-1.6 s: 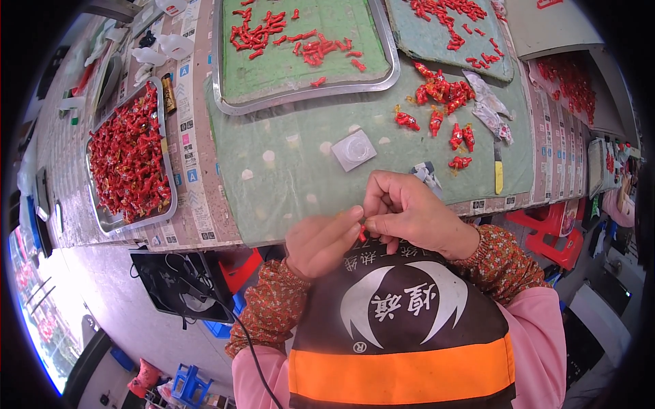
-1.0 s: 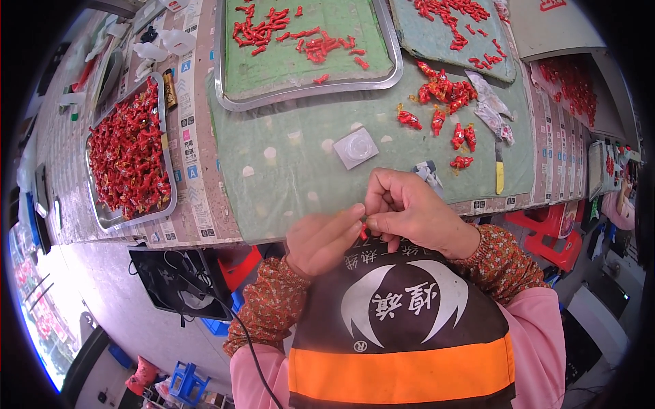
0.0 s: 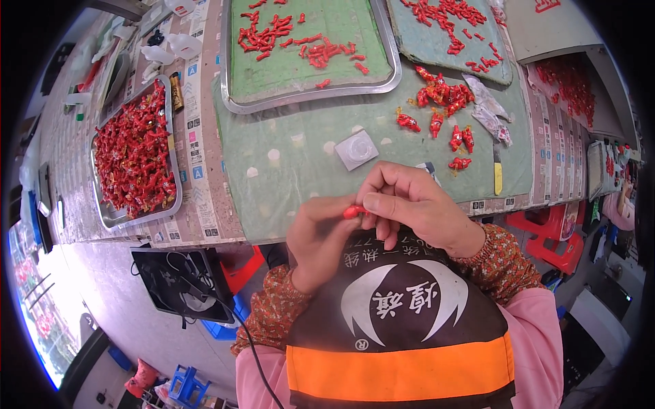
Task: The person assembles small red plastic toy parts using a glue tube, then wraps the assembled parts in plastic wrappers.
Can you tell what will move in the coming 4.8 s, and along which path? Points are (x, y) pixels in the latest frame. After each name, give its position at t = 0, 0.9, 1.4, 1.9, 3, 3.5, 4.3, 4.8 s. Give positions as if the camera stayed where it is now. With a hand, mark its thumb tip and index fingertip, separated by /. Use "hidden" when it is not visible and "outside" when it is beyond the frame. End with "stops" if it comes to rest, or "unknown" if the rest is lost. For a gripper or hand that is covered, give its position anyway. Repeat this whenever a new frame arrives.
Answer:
red and gold toy figure: (353, 212) (348, 203) (348, 202) (288, 181) (305, 189) stops
white plastic glue bottle: (184, 46) (184, 46) (184, 46) (184, 46) (342, 63) (411, 156) (403, 152) (412, 138)
left hand: (354, 219)/(343, 207) (338, 209)/(341, 205) (341, 207)/(341, 203) (284, 191)/(283, 180) (305, 200)/(295, 187) (296, 199)/(288, 186) (301, 199)/(290, 184) (302, 198)/(290, 184)
right hand: (368, 202)/(367, 204) (365, 203)/(363, 198) (365, 202)/(364, 195) (276, 53)/(278, 46) (353, 84)/(348, 55) (419, 171)/(414, 138) (417, 166)/(411, 137) (418, 155)/(410, 126)

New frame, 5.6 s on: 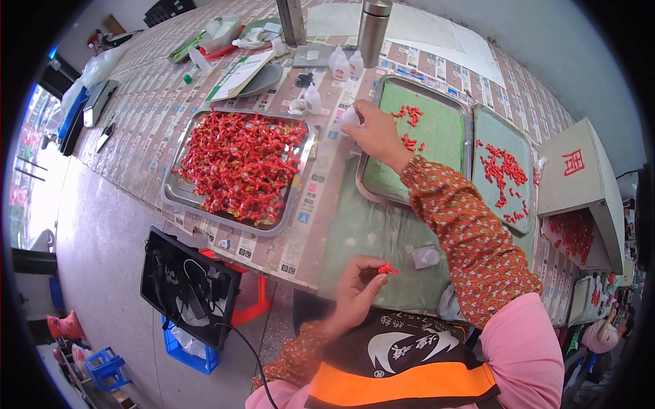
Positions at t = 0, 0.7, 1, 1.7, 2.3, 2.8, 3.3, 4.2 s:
red and gold toy figure: (387, 270) (374, 262) (382, 271) (382, 275) (381, 274) (382, 274) (385, 276) (391, 280)
white plastic glue bottle: (351, 118) (336, 116) stops
small red plastic toy leg: (443, 194) (443, 194) (443, 194) (443, 194) (443, 194) (450, 205) (457, 217) (450, 268)
left hand: (384, 279)/(380, 265) (373, 267)/(370, 250) (380, 276)/(377, 265) (383, 278)/(383, 266) stops
right hand: (344, 128)/(351, 114) (416, 170)/(415, 144) (483, 235)/(482, 222) (446, 203)/(447, 200) (450, 195)/(451, 192) (443, 193)/(443, 189) (460, 213)/(458, 213) (455, 264)/(458, 263)

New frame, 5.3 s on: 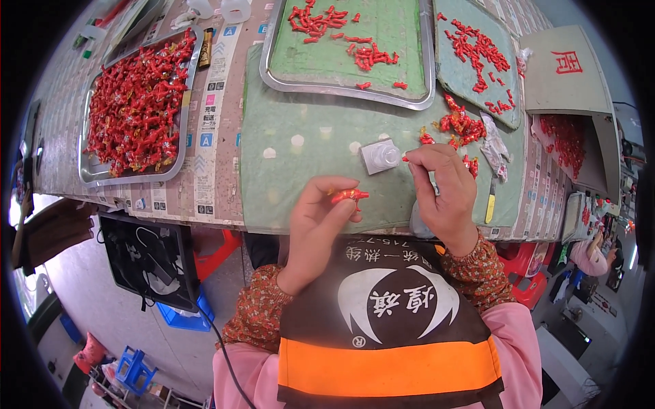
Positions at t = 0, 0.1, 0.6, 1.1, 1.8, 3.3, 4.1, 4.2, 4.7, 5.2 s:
red and gold toy figure: (348, 195) (349, 195) (350, 195) (349, 195) (347, 194) (354, 209) (359, 208) (359, 209) (359, 208) hidden
small red plastic toy leg: (405, 158) (403, 157) (397, 155) (405, 155) (411, 164) (372, 211) hidden hidden hidden hidden
left hand: (349, 203)/(350, 184) (351, 203)/(352, 184) (353, 201)/(354, 183) (350, 200)/(354, 182) (346, 201)/(347, 179) (353, 215)/(358, 199) (357, 208)/(365, 202) stops
right hand: (416, 164)/(417, 155) (413, 163)/(414, 154) (410, 161)/(407, 153) (417, 163)/(418, 151) (417, 170)/(418, 160) (387, 215)/(387, 202) (388, 219)/(383, 206) (389, 221)/(380, 202) (386, 224)/(378, 198) (384, 223)/(376, 202)

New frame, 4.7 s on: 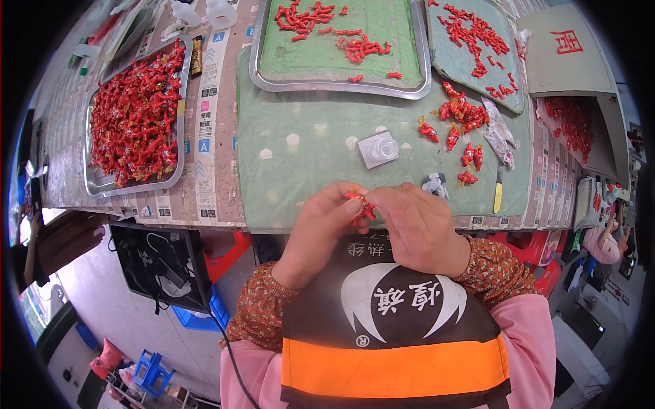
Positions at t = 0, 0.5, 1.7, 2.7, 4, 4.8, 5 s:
small red plastic toy leg: hidden hidden hidden hidden (358, 188) (363, 201) (363, 203)
right hand: (387, 218)/(376, 193) (385, 218)/(374, 197) (382, 218)/(367, 191) (381, 220)/(367, 191) (374, 190)/(364, 176) (377, 210)/(371, 192) (375, 209)/(372, 197)

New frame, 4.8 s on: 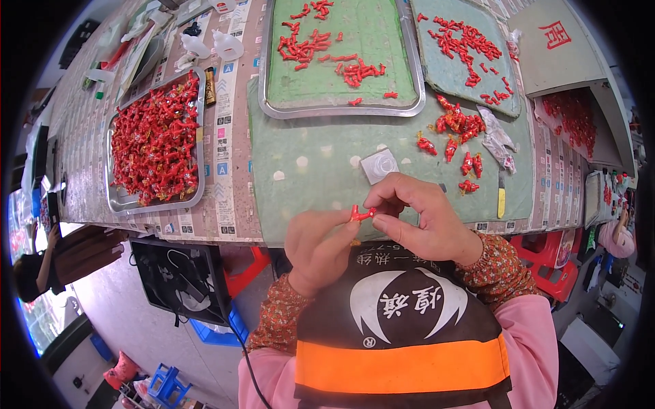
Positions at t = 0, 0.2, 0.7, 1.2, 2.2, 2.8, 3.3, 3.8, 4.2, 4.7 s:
red and gold toy figure: (355, 217) (355, 217) (359, 219) (362, 218) (361, 222) (354, 209) (343, 209) (346, 212) (348, 216) (347, 219)
small red plastic toy leg: (366, 215) (366, 216) (367, 219) (369, 217) (367, 206) (383, 191) (400, 196) (413, 171) (397, 160) (394, 163)
left hand: (350, 224)/(352, 226) (349, 228)/(356, 226) (350, 227)/(358, 230) (356, 226)/(360, 222) (348, 218)/(360, 206) (357, 220)/(347, 200) (344, 220)/(339, 201) (342, 218)/(340, 205) (348, 224)/(342, 212) (354, 235)/(347, 212)
right hand: (379, 221)/(373, 206) (377, 221)/(374, 210) (375, 222)/(379, 216) (377, 219)/(381, 214) (374, 210)/(373, 203) (389, 192)/(389, 190) (408, 199)/(410, 195) (420, 176)/(424, 170) (404, 164)/(408, 157) (401, 168)/(403, 160)

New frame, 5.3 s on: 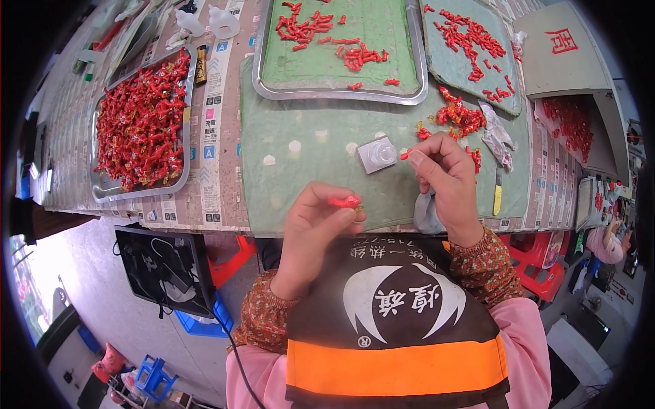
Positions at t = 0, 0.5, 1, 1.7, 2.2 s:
red and gold toy figure: (346, 202) (345, 208) (353, 225) (358, 226) (367, 231)
small red plastic toy leg: (404, 155) (380, 194) (370, 212) (369, 217) (375, 222)
left hand: (350, 210)/(347, 196) (350, 212)/(341, 194) (351, 221)/(346, 217) (356, 223)/(352, 225) (362, 230)/(362, 226)
right hand: (416, 155)/(417, 159) (393, 198)/(394, 195) (381, 216)/(388, 210) (379, 223)/(386, 217) (385, 224)/(392, 222)

